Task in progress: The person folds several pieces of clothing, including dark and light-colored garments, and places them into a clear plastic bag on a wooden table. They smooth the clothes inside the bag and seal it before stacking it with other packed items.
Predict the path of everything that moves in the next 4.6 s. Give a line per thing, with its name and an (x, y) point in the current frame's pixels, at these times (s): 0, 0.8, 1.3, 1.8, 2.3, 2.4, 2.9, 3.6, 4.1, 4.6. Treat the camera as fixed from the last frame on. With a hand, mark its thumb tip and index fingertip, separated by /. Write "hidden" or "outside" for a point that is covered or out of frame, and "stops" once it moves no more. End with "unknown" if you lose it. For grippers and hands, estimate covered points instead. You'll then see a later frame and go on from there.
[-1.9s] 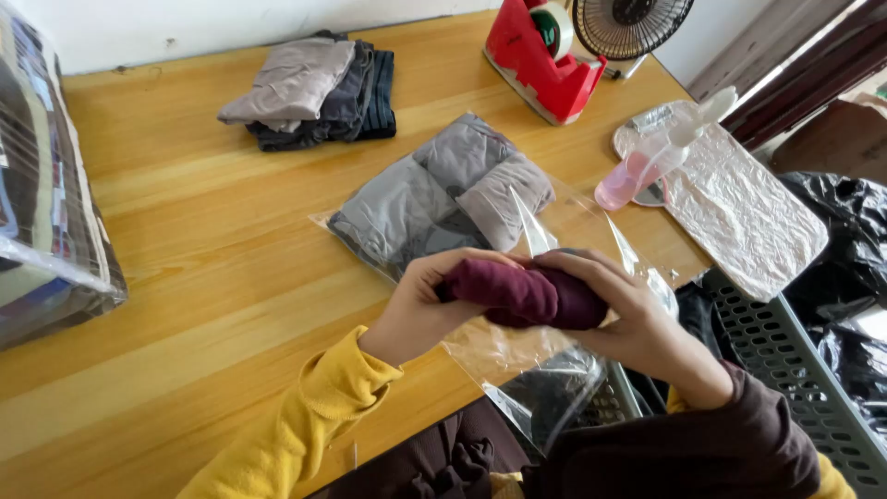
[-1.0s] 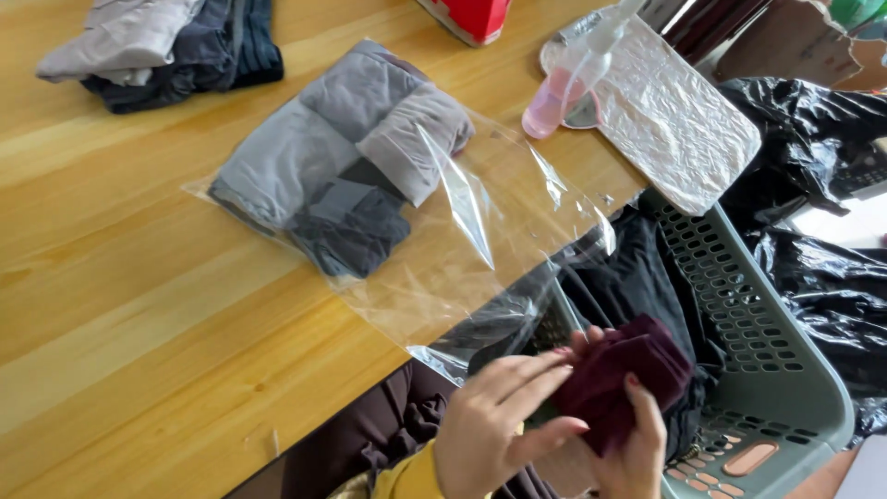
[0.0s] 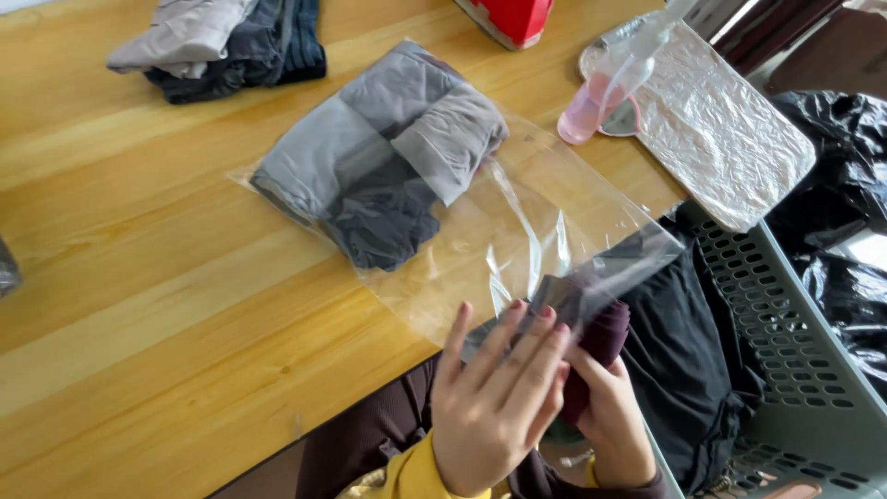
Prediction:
maroon garment: (596, 347) (411, 212) (388, 200) (401, 199) (377, 197) (380, 197) (357, 185) (334, 159) (353, 154) (331, 147)
clear plastic bag: (457, 215) (428, 222) (437, 223) (452, 219) (449, 217) stops
left hand: (558, 369)/(559, 329) (573, 389)/(578, 352) (574, 393)/(572, 354) (481, 394)/(453, 377) (489, 328)/(514, 325) (493, 331)/(519, 330) (491, 329)/(521, 323) (492, 325)/(523, 327) stops
right hand: (573, 347)/(569, 330) (454, 202)/(420, 202) (420, 202)/(404, 227) (451, 242)/(469, 205) (421, 229)/(382, 178) (419, 200)/(376, 178) (419, 212)/(370, 173) (409, 165)/(352, 131) (421, 219)/(379, 203) (372, 237)/(342, 183)

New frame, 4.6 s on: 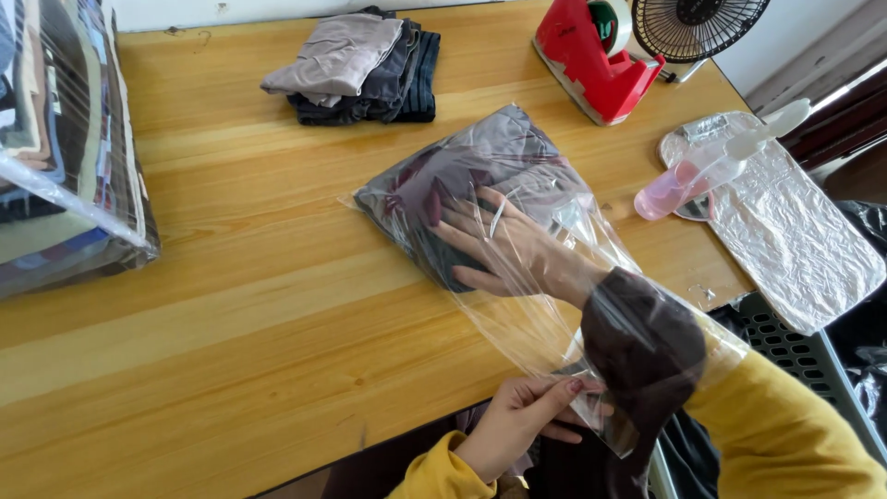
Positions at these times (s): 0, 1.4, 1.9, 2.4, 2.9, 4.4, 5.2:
maroon garment: (441, 191) (430, 206) (444, 196) stops
clear plastic bag: (538, 268) (537, 270) (539, 270) (538, 269) (538, 271) (537, 230) (536, 241)
left hand: (569, 384)/(598, 391) (564, 388)/(594, 389) (560, 391)/(588, 390) (555, 397)/(580, 397) (549, 392)/(571, 392) (536, 242)/(548, 169) (537, 255)/(561, 181)
right hand: (460, 275)/(442, 223) (457, 286)/(435, 244) (492, 280)/(470, 220) (500, 275)/(458, 253) (514, 271)/(498, 252) (734, 362)/(700, 341) (709, 346)/(690, 343)

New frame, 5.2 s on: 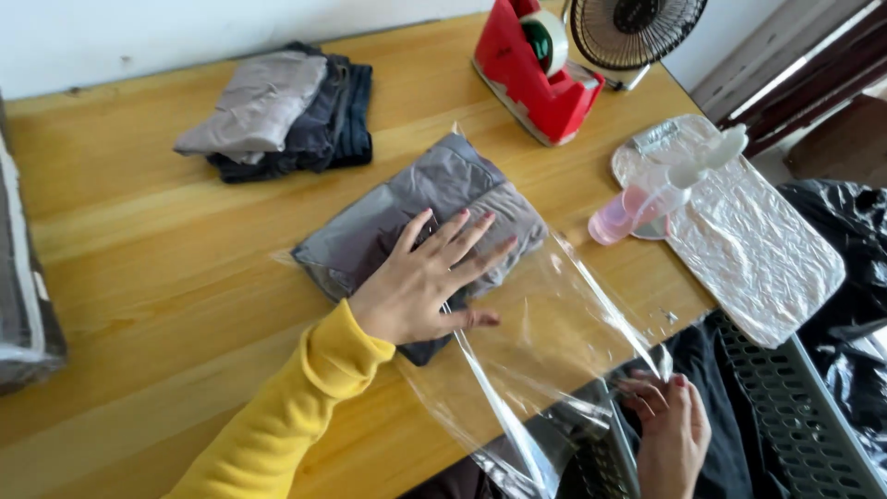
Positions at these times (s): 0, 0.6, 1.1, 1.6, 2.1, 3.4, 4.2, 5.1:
clear plastic bag: (492, 298) (468, 325) stops
light taupe garment: (256, 105) (259, 90) (262, 103) (178, 98) (370, 232) (431, 294) (438, 284) (423, 253)
pink spray bottle: (651, 198) (651, 198) (651, 198) (651, 198) (651, 198) (654, 193) (578, 366) (676, 225)
left hand: (492, 320)/(510, 241) (222, 137)/(234, 110) (209, 130)/(204, 150) (116, 44)/(128, 72) (321, 158)/(349, 147) (412, 360)/(439, 333) (424, 363)/(443, 328) (379, 237)/(340, 210)
right hand: (680, 381)/(661, 377) (724, 438)/(711, 434) (701, 438)/(688, 435) (726, 429)/(713, 423) (455, 268)/(454, 215) (664, 159)/(758, 119) (523, 299)/(525, 320) (726, 171)/(731, 148)

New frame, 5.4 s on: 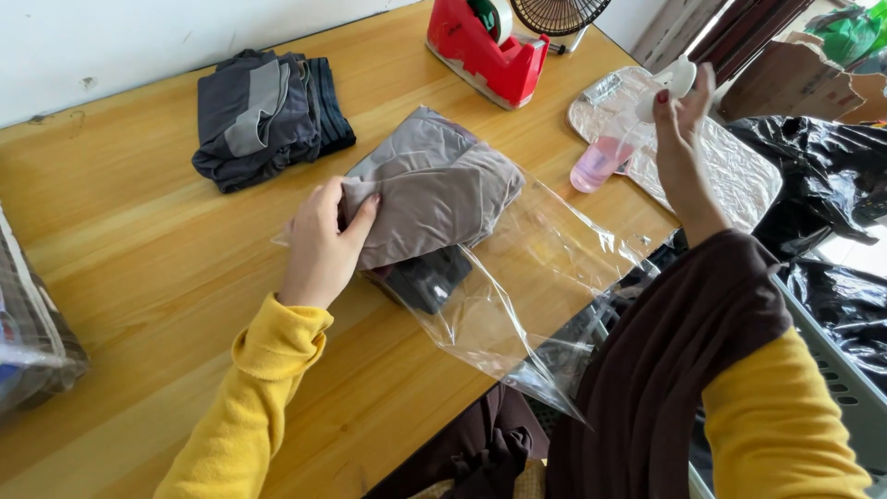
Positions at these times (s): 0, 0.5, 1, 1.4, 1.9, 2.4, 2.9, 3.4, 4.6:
clear plastic bag: (485, 263) (485, 263) (485, 263) (485, 263) (485, 263) (473, 235) (513, 235) (496, 237) (483, 253)
light taupe garment: (416, 212) (509, 249) (556, 248) (578, 321) (618, 338) (710, 365) (638, 333) (572, 295) (487, 283)
left hand: (375, 200)/(353, 192) (455, 216)/(457, 195) (531, 271)/(528, 254) (531, 316)/(554, 285) (617, 367)/(593, 309) (558, 360)/(551, 322) (617, 339)/(614, 279) (625, 367)/(627, 307) (628, 374)/(623, 313)
right hand: (664, 98)/(703, 64) (493, 294)/(490, 236) (560, 280)/(567, 232) (578, 326)/(581, 308) (709, 404)/(621, 296) (743, 374)/(715, 340) (657, 341)/(642, 315) (601, 248)/(581, 234) (513, 244)/(491, 244)

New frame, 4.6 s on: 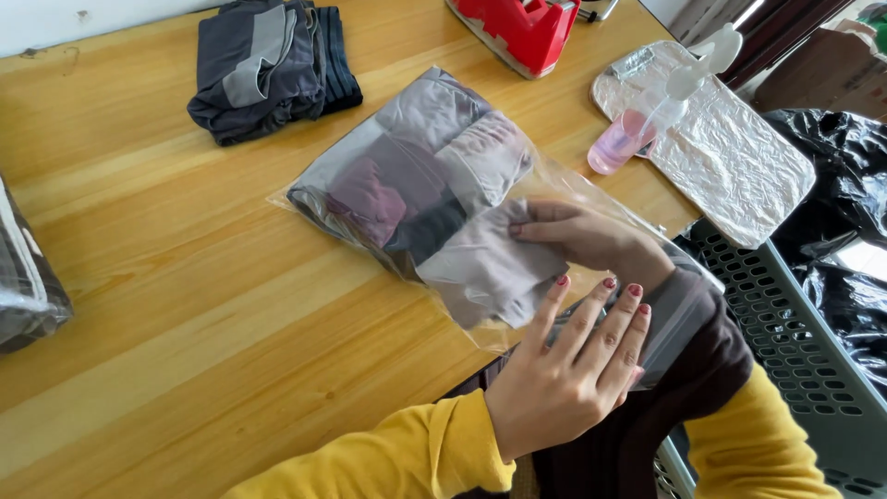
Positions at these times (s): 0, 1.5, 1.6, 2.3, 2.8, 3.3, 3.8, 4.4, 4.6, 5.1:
clear plastic bag: (492, 229) (477, 226) (476, 225) (459, 218) (439, 206) (406, 178) (476, 217) (479, 213) (480, 213) (304, 195)
light taupe garment: (492, 263) (444, 231) (443, 231) (428, 227) (422, 227) (411, 225) (436, 229) (403, 232) stops
left hand: (634, 371)/(636, 307) (640, 376)/(643, 311) (645, 378)/(646, 309) (652, 381)/(647, 309) (649, 378)/(649, 309) (668, 439)/(635, 312) (467, 221)/(449, 135) (465, 253)/(470, 163) (483, 249)/(482, 168) (294, 124)/(306, 58)
right hand: (522, 224)/(499, 223) (472, 230)/(497, 167) (469, 265)/(493, 179) (457, 255)/(424, 221) (441, 303)/(407, 261) (435, 284)/(402, 229) (427, 293)/(406, 219) (504, 323)/(479, 256) (526, 336)/(504, 275) (647, 343)/(666, 311)

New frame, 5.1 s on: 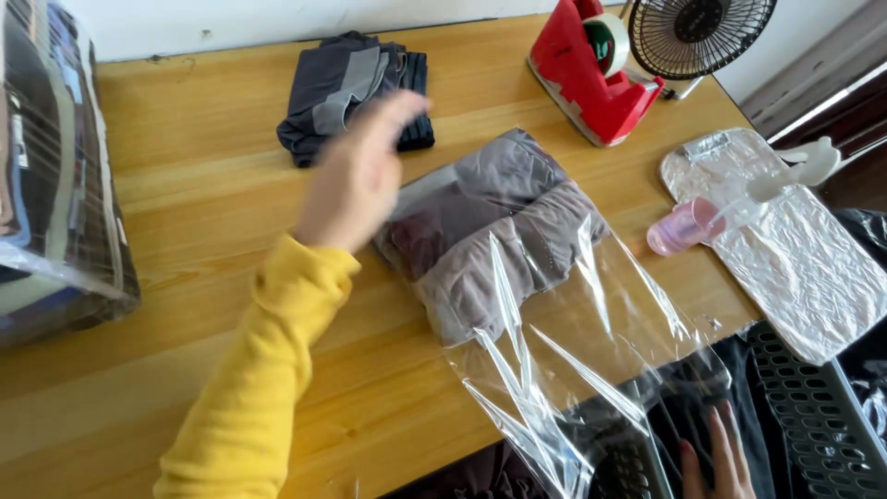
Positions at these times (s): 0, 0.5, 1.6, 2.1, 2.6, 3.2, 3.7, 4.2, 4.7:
pink spray bottle: (718, 212) (718, 212) (450, 157) (464, 165) (493, 65) (496, 99) stops
dark slate garment with grey waistband: (337, 91) (359, 103) (323, 140) (296, 111) (303, 119) (315, 110) (540, 204) (500, 286) (495, 269)
left hand: (385, 164)/(412, 111) (290, 146)/(298, 130) (323, 218)/(333, 185) (225, 119)/(256, 120) (288, 135)/(289, 126) (261, 96)/(276, 87) (457, 213)/(494, 191) (466, 303)/(464, 285) (442, 243)/(437, 229)
right hand: (686, 442)/(712, 413) (796, 393)/(815, 384) (408, 80)/(410, 116) (401, 113)/(413, 132) (487, 23)/outside (521, 103)/(550, 52) (558, 227)/(565, 192) (534, 345)/(551, 298) (491, 332)/(512, 275)

